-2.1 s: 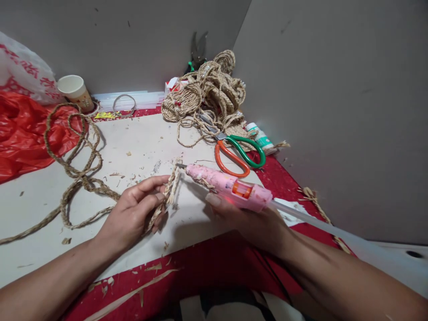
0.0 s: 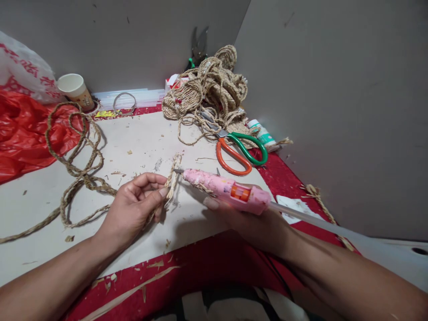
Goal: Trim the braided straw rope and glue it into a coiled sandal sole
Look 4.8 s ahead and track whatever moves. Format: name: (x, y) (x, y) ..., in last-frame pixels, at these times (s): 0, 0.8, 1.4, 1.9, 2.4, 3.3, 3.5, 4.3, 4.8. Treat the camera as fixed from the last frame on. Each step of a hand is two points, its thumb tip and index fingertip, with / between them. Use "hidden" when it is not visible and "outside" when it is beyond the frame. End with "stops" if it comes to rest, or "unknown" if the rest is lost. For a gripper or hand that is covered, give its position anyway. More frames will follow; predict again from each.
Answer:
pink hot glue gun: hidden (228, 193) (226, 195) (225, 198) (223, 201) hidden hidden (189, 210) (189, 210)
long braided straw rope: (172, 180) (172, 178) (172, 177) (172, 176) (173, 175) (170, 173) (165, 168) (169, 182) (171, 183)
left hand: (173, 188)/(168, 184) (168, 190)/(169, 184) (167, 189)/(169, 181) (168, 190)/(167, 177) (169, 189)/(163, 176) (166, 186)/(158, 171) (162, 184)/(155, 170) (162, 193)/(161, 178) (166, 193)/(167, 181)

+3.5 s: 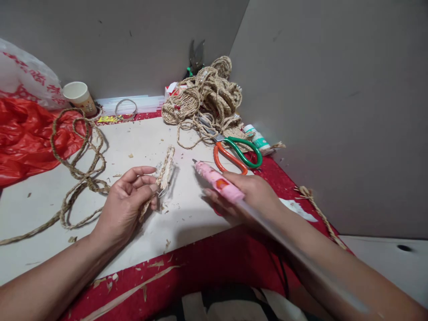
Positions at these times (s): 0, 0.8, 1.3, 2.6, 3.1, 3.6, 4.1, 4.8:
long braided straw rope: (165, 171) (169, 184) (171, 185) (176, 193) (177, 195) (183, 197) (182, 199) (175, 201)
left hand: (162, 186)/(155, 173) (163, 194)/(162, 181) (166, 195)/(167, 184) (155, 185)/(169, 189) (178, 207)/(174, 211) (178, 212)/(173, 215) (182, 214)/(172, 216) (180, 213)/(177, 209)

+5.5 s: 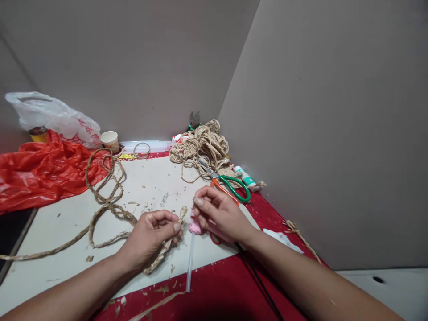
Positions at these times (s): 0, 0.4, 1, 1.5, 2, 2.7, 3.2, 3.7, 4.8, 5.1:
long braided straw rope: (181, 218) (185, 229) (183, 219) (188, 219) (188, 223) (191, 216) (184, 204) (182, 211) (167, 214) (182, 208)
left hand: (185, 225)/(180, 225) (190, 234)/(185, 236) (187, 228)/(182, 228) (188, 227)/(185, 231) (188, 231)/(184, 236) (183, 223)/(184, 225) (177, 214)/(178, 220) (174, 219)/(174, 225) (162, 203)/(160, 210) (180, 228)/(180, 222)
right hand: (195, 199)/(196, 204) (185, 217)/(192, 229) (190, 208)/(179, 205) (192, 206)/(193, 216) (187, 219)/(190, 227) (191, 215)/(185, 213) (200, 199)/(196, 192) (207, 204)/(209, 223) (221, 238)/(210, 228) (188, 246)/(185, 208)

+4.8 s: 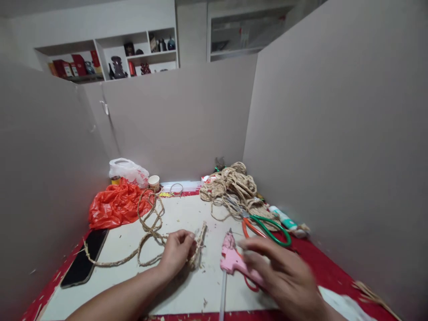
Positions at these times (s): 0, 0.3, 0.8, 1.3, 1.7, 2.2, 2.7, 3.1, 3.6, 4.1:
long braided straw rope: (200, 243) (211, 235) stops
left hand: (196, 231)/(195, 239) (210, 249)/(211, 248) (225, 271)/(222, 274) (227, 271)/(222, 286) (233, 290)/(232, 311) (212, 254)/(208, 263) (213, 253)/(211, 255) (211, 251)/(207, 258) (230, 318)/outside (208, 232)/(203, 235)
right hand: (238, 254)/(231, 248) (217, 266)/(213, 233) (223, 282)/(222, 245) (220, 285)/(221, 236) (229, 315)/(220, 228) (244, 291)/(225, 221) (238, 314)/(213, 257) (255, 309)/(211, 261) (253, 248)/(221, 232) (247, 229)/(246, 250)

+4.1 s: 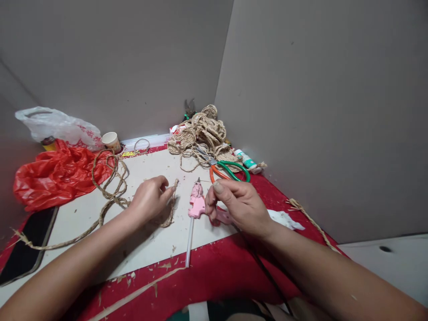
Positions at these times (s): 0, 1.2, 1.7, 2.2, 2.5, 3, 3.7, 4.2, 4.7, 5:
long braided straw rope: (174, 192) (207, 206) (204, 211) (192, 203) (196, 204) (197, 205) (191, 214) (195, 214) (199, 208) (198, 200)
left hand: (173, 190)/(169, 193) (202, 212)/(198, 212) (195, 220)/(199, 224) (188, 212)/(195, 221) (187, 209)/(194, 232) (189, 214)/(192, 219) (189, 224)/(187, 232) (190, 221)/(191, 227) (193, 218)/(195, 218) (187, 212)/(185, 200)
right hand: (212, 184)/(210, 205) (214, 187)/(215, 198) (208, 189)/(213, 204) (200, 197)/(194, 196) (192, 207)/(193, 209) (192, 206)/(193, 211) (183, 217)/(179, 212) (188, 218)/(181, 216) (197, 210)/(193, 215) (194, 207)/(196, 215)

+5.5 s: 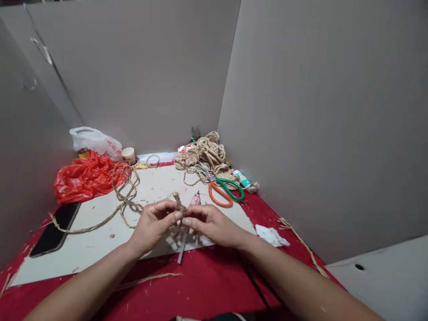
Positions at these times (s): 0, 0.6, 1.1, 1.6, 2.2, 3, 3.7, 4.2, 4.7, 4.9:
long braided straw rope: (179, 205) (192, 218) (189, 211) (191, 221) (190, 227) (196, 217) (188, 208) (187, 204) (185, 212) (185, 214)
left hand: (184, 215)/(182, 214) (194, 228)/(193, 232) (190, 220)/(193, 225) (193, 229)/(197, 234) (192, 230)/(192, 241) (191, 224)/(193, 241) (182, 217)/(186, 216) (177, 208)/(180, 213) (178, 217)/(181, 216) (180, 219)/(182, 219)
right hand: (183, 222)/(181, 227) (192, 212)/(189, 215) (210, 191)/(192, 187) (190, 209)/(182, 218) (188, 208)/(174, 221) (192, 207)/(180, 216) (196, 201)/(196, 201) (201, 198)/(201, 198) (189, 217)/(185, 209) (188, 219)/(188, 218)

